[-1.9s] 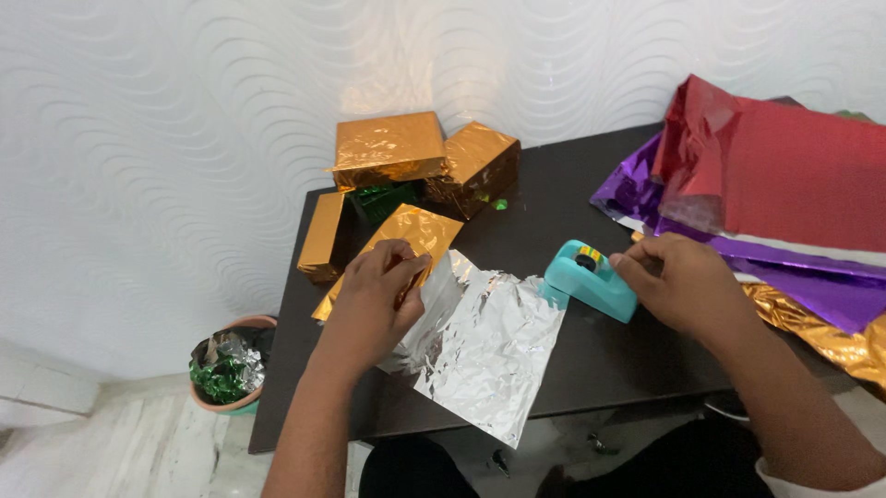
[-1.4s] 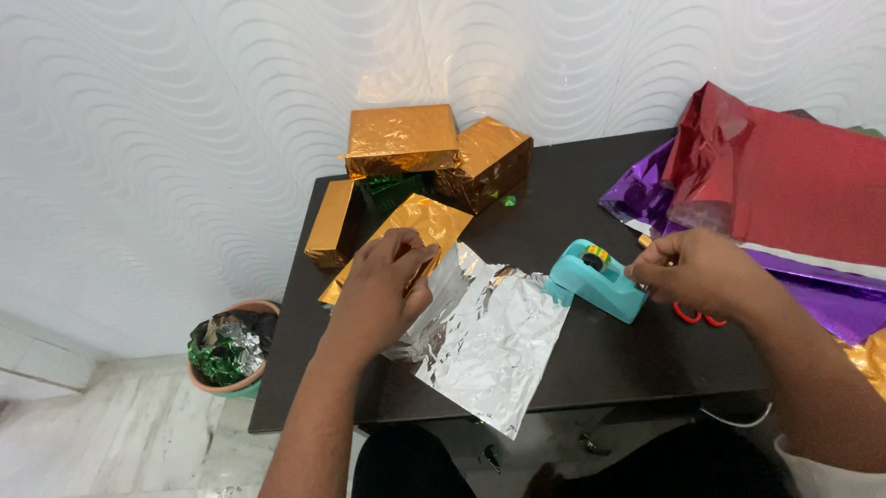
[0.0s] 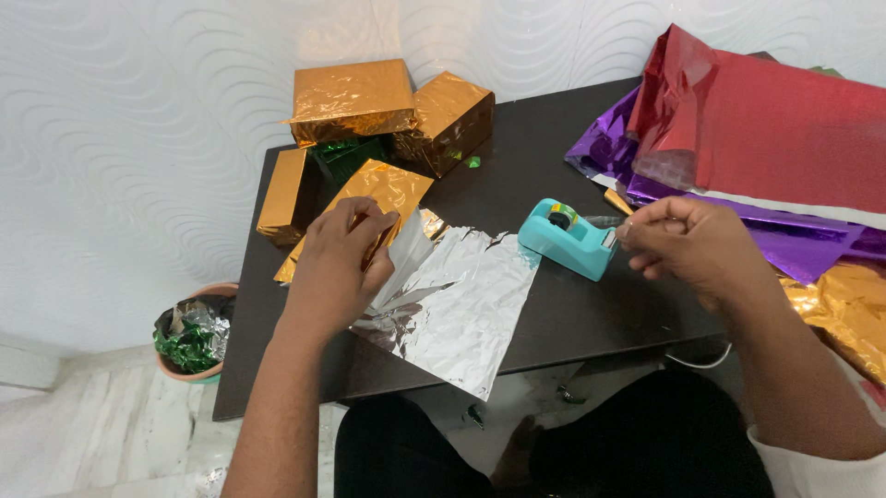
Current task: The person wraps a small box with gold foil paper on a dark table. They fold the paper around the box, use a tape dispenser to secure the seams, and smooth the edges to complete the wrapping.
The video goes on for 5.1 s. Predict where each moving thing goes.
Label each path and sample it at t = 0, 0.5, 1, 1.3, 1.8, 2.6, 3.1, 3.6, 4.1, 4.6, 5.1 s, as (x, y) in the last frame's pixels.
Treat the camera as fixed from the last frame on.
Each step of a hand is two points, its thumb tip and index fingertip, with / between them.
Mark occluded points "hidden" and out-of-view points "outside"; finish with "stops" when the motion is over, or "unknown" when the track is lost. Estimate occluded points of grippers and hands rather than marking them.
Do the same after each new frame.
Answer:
box in loose gold foil paper: (367, 228) (364, 225) (364, 223) (364, 224) (363, 225) (345, 230) (316, 237) (313, 238) (307, 237) (329, 231) (333, 226)
left hand: (382, 258)/(391, 217) (381, 258)/(390, 217) (382, 253)/(391, 213) (382, 252)/(390, 212) (381, 256)/(389, 216) (391, 262)/(378, 203) (390, 261)/(375, 199) (392, 260)/(376, 198) (394, 257)/(372, 197) (399, 254)/(396, 208) (381, 238)/(372, 208)
right hand: (629, 234)/(630, 234) (631, 233)/(633, 238) (624, 251)/(633, 236) (639, 241)/(635, 236) (635, 242)/(624, 252) (632, 227)/(618, 230) (417, 237)/(415, 246) (412, 237)/(410, 245) (410, 247)/(412, 253) (409, 247)/(418, 253) (567, 235)/(576, 212)

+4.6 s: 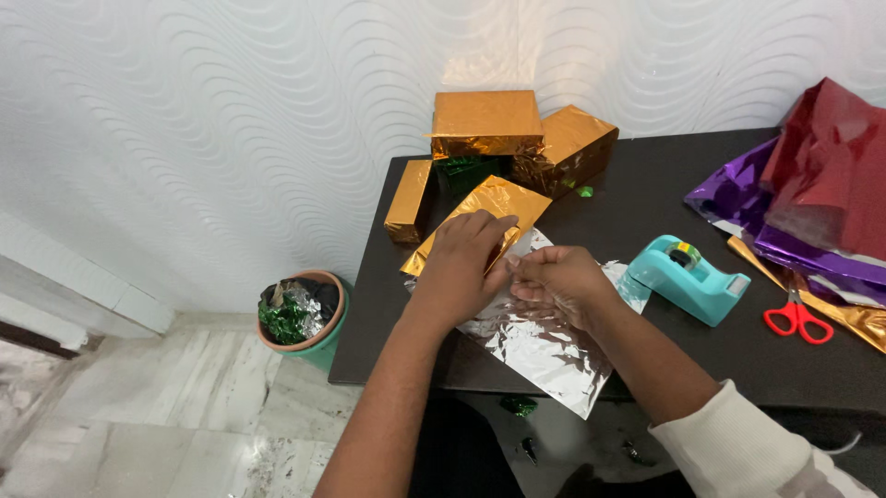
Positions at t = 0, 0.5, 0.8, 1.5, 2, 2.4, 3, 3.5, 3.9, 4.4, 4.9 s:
turquoise tape dispenser: (688, 279) (688, 279) (688, 279) (650, 275) (664, 273) (669, 270) (674, 275) (679, 276) (678, 279) (679, 277) (670, 275)
box in loose gold foil paper: (478, 232) (472, 229) (451, 245) stops
left hand: (509, 264)/(514, 220) (497, 247)/(494, 217) (606, 294)/(609, 231) (617, 286)/(641, 226) (627, 287)/(647, 233) (628, 285)/(650, 231) (626, 295)/(648, 243) (624, 299)/(643, 247) (624, 300)/(640, 247) (625, 298)/(641, 246) (637, 291)/(655, 243)
right hand: (511, 260)/(517, 266) (694, 270)/(704, 249) (732, 264)/(747, 242) (683, 267)/(700, 266) (681, 268)/(700, 271) (690, 273)/(702, 275) (698, 283)/(710, 285) (726, 292)/(725, 311) (724, 301)/(719, 308) (718, 298)/(723, 312) (728, 312)/(729, 322)

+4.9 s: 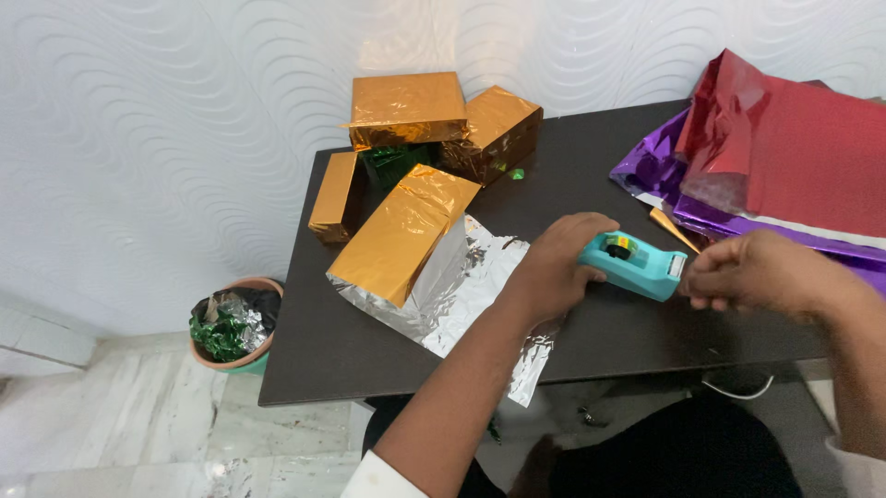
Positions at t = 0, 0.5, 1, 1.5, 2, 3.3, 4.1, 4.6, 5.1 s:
turquoise tape dispenser: (633, 264) (579, 277) (579, 277) (579, 277) (579, 277) (579, 277) (576, 273) (590, 279) (593, 287)
box in loose gold foil paper: (408, 241) (408, 241) (399, 237) (394, 241) (398, 240) (370, 249) stops
left hand: (600, 276)/(614, 227) (595, 282)/(606, 226) (391, 270)/(370, 251) (407, 292)/(391, 273) (414, 298)/(407, 263) (348, 301)/(329, 275) (568, 301)/(555, 234) (563, 306)/(562, 251) (564, 312)/(559, 255)
right hand: (687, 289)/(688, 298) (704, 250)/(703, 250) (464, 258)/(467, 244) (439, 253)/(443, 237) (436, 269)/(446, 258) (664, 235)/(674, 249) (607, 252)/(620, 256) (611, 278)/(637, 281) (647, 289)/(661, 311)

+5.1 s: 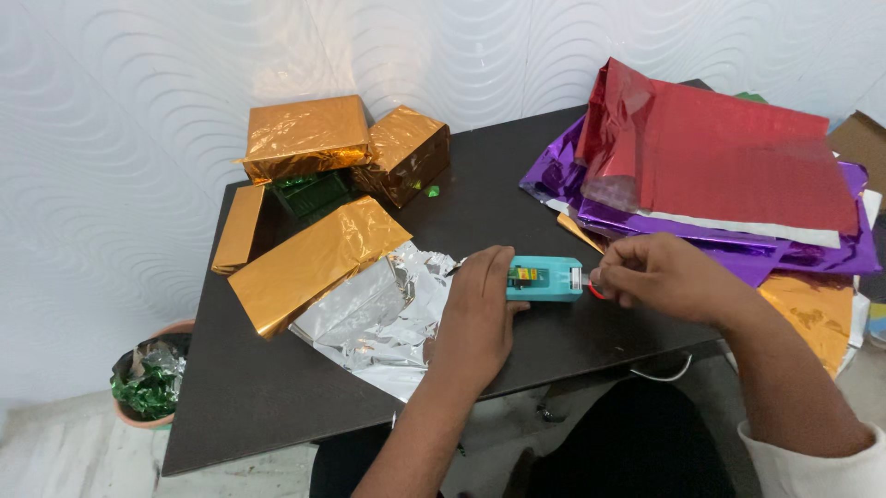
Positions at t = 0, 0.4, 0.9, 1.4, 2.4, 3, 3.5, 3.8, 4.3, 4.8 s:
turquoise tape dispenser: (537, 278) (536, 290) (483, 285) stops
box in loose gold foil paper: (321, 270) (321, 270) (349, 250) (350, 252) (350, 257) (338, 260) (329, 233) (323, 239) (322, 228) (304, 225)
left hand: (521, 306)/(509, 251) (526, 305)/(509, 247) (374, 259)/(359, 232) (383, 276)/(372, 260) (385, 288)/(383, 255) (324, 287)/(321, 253) (350, 276)/(315, 193) (348, 277)/(310, 189) (351, 258)/(289, 199) (334, 249)/(276, 198)
right hand: (596, 275)/(611, 294) (639, 242)/(645, 256) (447, 281)/(448, 275) (401, 265)/(411, 250) (402, 275)/(419, 271) (405, 275)/(416, 267) (418, 354)/(417, 323) (412, 388)/(412, 349) (435, 350)/(439, 313) (443, 354)/(429, 309)

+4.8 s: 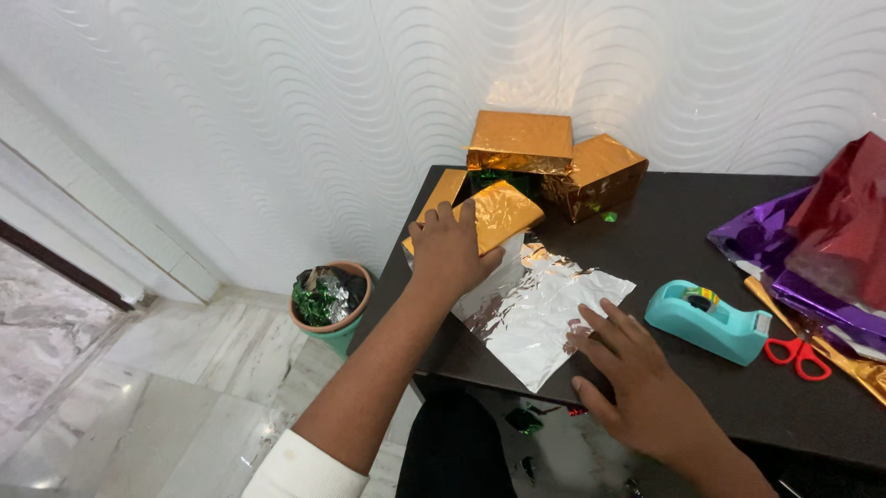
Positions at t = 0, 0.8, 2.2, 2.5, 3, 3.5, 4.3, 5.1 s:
box in loose gold foil paper: (476, 227) (493, 214) (518, 285) (527, 290) (540, 293) (556, 311) (537, 323) (534, 283)
left hand: (498, 255)/(465, 200) (490, 251)/(481, 220) (509, 400)/(484, 277) (493, 310)/(480, 283) (484, 288)/(472, 283) (478, 278)/(466, 251) (466, 234)/(458, 229) (525, 293)/(537, 268)
right hand: (577, 380)/(575, 336) (554, 389)/(547, 346) (548, 286)/(546, 263) (549, 270)/(554, 250) (537, 257)/(543, 245) (543, 283)/(554, 263) (534, 294)/(553, 290) (543, 283)/(554, 292)

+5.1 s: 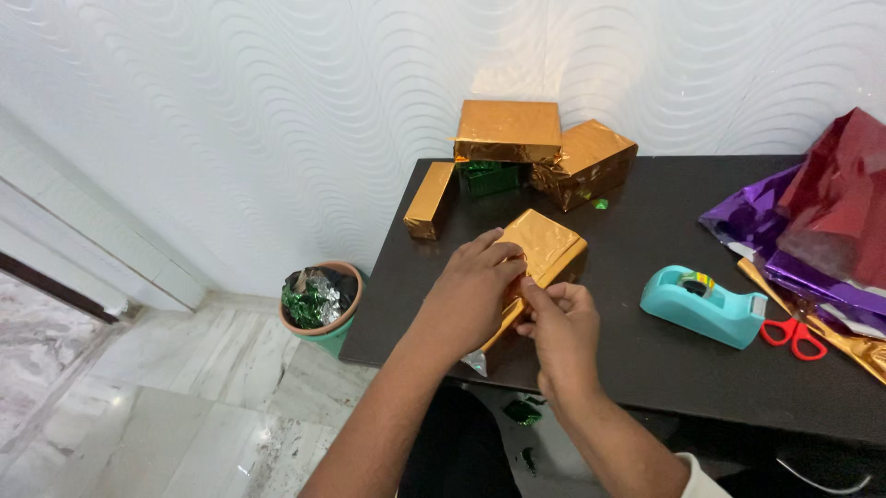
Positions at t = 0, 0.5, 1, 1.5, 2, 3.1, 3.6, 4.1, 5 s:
turquoise tape dispenser: (702, 306) (702, 306) (702, 306) (702, 306) (702, 304) (703, 277) stops
box in loose gold foil paper: (518, 281) (510, 255) (507, 251) (510, 242) (513, 234) (506, 247) (507, 242) (510, 239) (514, 237)
left hand: (509, 291)/(520, 266) (512, 269)/(519, 247) (508, 265)/(500, 259) (517, 269)/(506, 254) (512, 265)/(508, 249) (506, 281)/(498, 264) (508, 278)/(501, 261) (507, 271)/(501, 255) (516, 267)/(511, 252)
right hand: (527, 280)/(539, 289) (761, 253)/(735, 261) (709, 281)/(721, 292) (718, 285)/(740, 292) (738, 265)/(740, 282) (748, 284)/(766, 300) (790, 274)/(779, 281) (774, 286)/(767, 295) (793, 282)/(797, 290)

